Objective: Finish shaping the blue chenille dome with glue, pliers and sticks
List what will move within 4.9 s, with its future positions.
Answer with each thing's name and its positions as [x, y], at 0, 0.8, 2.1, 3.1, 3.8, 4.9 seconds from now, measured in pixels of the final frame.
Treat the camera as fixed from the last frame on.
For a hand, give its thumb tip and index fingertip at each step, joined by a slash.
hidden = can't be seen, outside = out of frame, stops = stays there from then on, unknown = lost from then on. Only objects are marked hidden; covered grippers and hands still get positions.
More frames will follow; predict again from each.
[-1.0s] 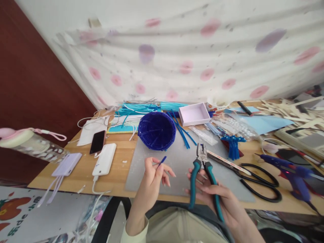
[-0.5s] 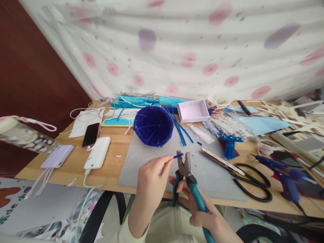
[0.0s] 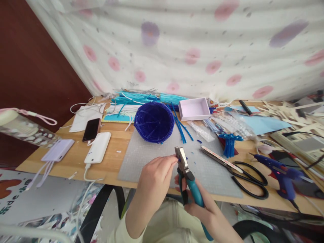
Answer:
teal-handled pliers: [187, 180] [186, 176] [191, 148] [186, 156] [181, 164] [185, 168]
short blue chenille piece: [178, 160] [175, 162] hidden hidden hidden [167, 147]
left hand: [174, 161]/[179, 162] [180, 172]/[171, 153] [200, 160]/[192, 154] [180, 146]/[180, 148] [169, 139]/[166, 144] [168, 143]/[165, 152]
right hand: [187, 206]/[179, 187] [178, 190]/[185, 188] [178, 155]/[179, 162] [177, 162]/[184, 168] [181, 173]/[173, 173] [184, 172]/[177, 169]

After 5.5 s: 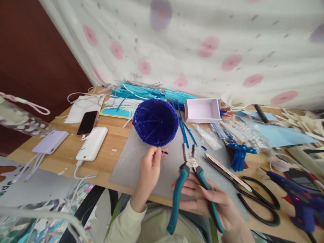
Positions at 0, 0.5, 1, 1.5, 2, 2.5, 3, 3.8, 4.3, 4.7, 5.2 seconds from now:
blue chenille dome: [156, 122] [156, 122] [141, 125] [139, 128] [137, 127] [127, 154] [132, 161] [141, 153] stops
teal-handled pliers: [191, 176] [210, 173] [218, 169] [206, 170] [210, 173] stops
short blue chenille piece: [164, 152] hidden hidden hidden hidden [105, 172] [126, 194] [157, 178] [168, 158] [158, 167] [158, 165]
left hand: [164, 149]/[165, 154] [148, 141]/[151, 145] [147, 147]/[149, 147] [147, 149]/[150, 149] [146, 154]/[152, 153] [101, 173]/[109, 173] [121, 195]/[125, 202] [129, 175]/[121, 168] [136, 170]/[140, 163] [138, 174]/[141, 165] [138, 175]/[140, 161]
right hand: [201, 189]/[186, 176] [224, 187]/[195, 160] [207, 169]/[210, 164] [201, 171]/[204, 158] [155, 137]/[157, 115] [149, 174]/[150, 149] [129, 198]/[123, 196] [161, 174]/[161, 175] [169, 158]/[169, 156] [156, 168]/[159, 171] [158, 168]/[158, 170]

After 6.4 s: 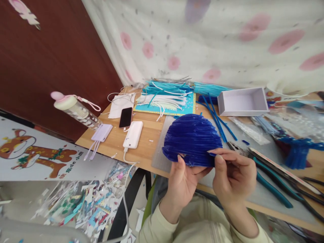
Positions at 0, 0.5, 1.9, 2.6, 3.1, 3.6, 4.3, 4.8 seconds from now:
blue chenille dome: [192, 140] [195, 140] [199, 148] [190, 146] stops
short blue chenille piece: [212, 155] [221, 159] [235, 167] [248, 171] [214, 172] [221, 179] [215, 181] [214, 178]
left hand: [182, 153]/[190, 142] [186, 156]/[196, 146] [196, 167]/[197, 149] [176, 149]/[181, 142] [174, 151]/[184, 139] [189, 160]/[189, 147] [172, 150]/[181, 140] [176, 153]/[181, 141]
right hand: [217, 156]/[222, 160] [224, 160]/[229, 164] [238, 167]/[240, 171] [250, 172]/[253, 178] [219, 172]/[221, 177] [227, 179]/[230, 188] [220, 179]/[222, 187] [222, 176]/[223, 181]

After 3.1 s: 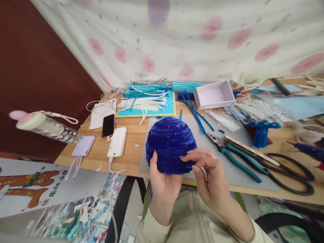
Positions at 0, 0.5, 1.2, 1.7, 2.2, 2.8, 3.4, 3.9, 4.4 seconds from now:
short blue chenille piece: [190, 166] [196, 172] [192, 175] [190, 172] [186, 157] hidden hidden hidden hidden
left hand: [157, 152]/[165, 139] [170, 158]/[169, 146] [155, 152]/[162, 140] [159, 154]/[162, 141] [167, 155]/[165, 142] [176, 156]/[171, 149] [174, 157]/[170, 150] [174, 157]/[170, 150] [175, 157]/[173, 151]
right hand: [194, 165]/[195, 171] [201, 171]/[202, 179] [196, 172]/[197, 179] [197, 168]/[197, 174] [187, 158]/[188, 159] [191, 167]/[185, 155] [191, 166]/[185, 154] [190, 166]/[183, 154] [190, 166]/[182, 156]

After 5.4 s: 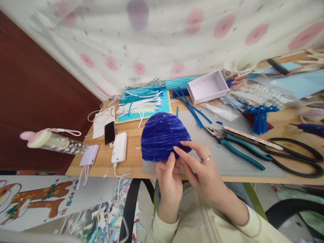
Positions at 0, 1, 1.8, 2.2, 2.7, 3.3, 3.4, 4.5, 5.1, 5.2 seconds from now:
blue chenille dome: [165, 138] [166, 138] [165, 138] [164, 142] [176, 141] [176, 150] stops
blue hot glue gun: [313, 130] [313, 130] [313, 130] outside outside [258, 185] [258, 185] [251, 186] [250, 192] [250, 193]
left hand: [173, 153]/[173, 151] [159, 151]/[168, 147] [157, 153]/[159, 146] [162, 156]/[160, 144] [163, 153]/[163, 144] [185, 165]/[175, 151] [185, 165]/[176, 152] [184, 165]/[178, 149] [179, 163]/[176, 152] [179, 163]/[176, 151]
right hand: [184, 159]/[173, 149] [180, 150]/[178, 151] [248, 149]/[247, 152] [321, 141]/outside outside [224, 180]/[247, 195] [224, 179]/[246, 194] [221, 183]/[245, 197] [223, 192]/[247, 202] [224, 192]/[246, 202]

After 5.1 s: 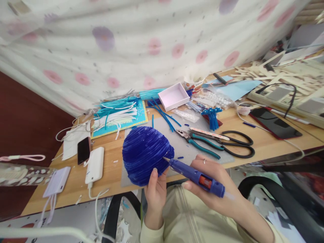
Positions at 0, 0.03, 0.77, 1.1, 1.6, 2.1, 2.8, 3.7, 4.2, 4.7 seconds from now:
blue chenille dome: [147, 155] [147, 155] [142, 157] [141, 155] [139, 155] [136, 151] [134, 151] [138, 150] stops
blue hot glue gun: [197, 177] [198, 178] [264, 125] [255, 123] stops
short blue chenille piece: [180, 157] [180, 157] [180, 157] [180, 157] [179, 150] [177, 139] [180, 141] [159, 144] [156, 145] hidden
left hand: [151, 167]/[149, 156] [151, 167]/[149, 156] [141, 168]/[138, 155] [138, 166]/[135, 153] [133, 168]/[129, 154] [131, 165]/[126, 154] [128, 163]/[119, 151] [142, 160]/[136, 148] [144, 160]/[139, 149] [143, 160]/[138, 148]
right hand: [179, 182]/[200, 186] [180, 182]/[199, 187] [249, 119]/[256, 131] [243, 126]/[253, 125] [183, 153]/[183, 157] [181, 142]/[177, 138] [179, 138]/[178, 137] [161, 143]/[159, 144] [161, 146]/[155, 147] [159, 147]/[154, 145]

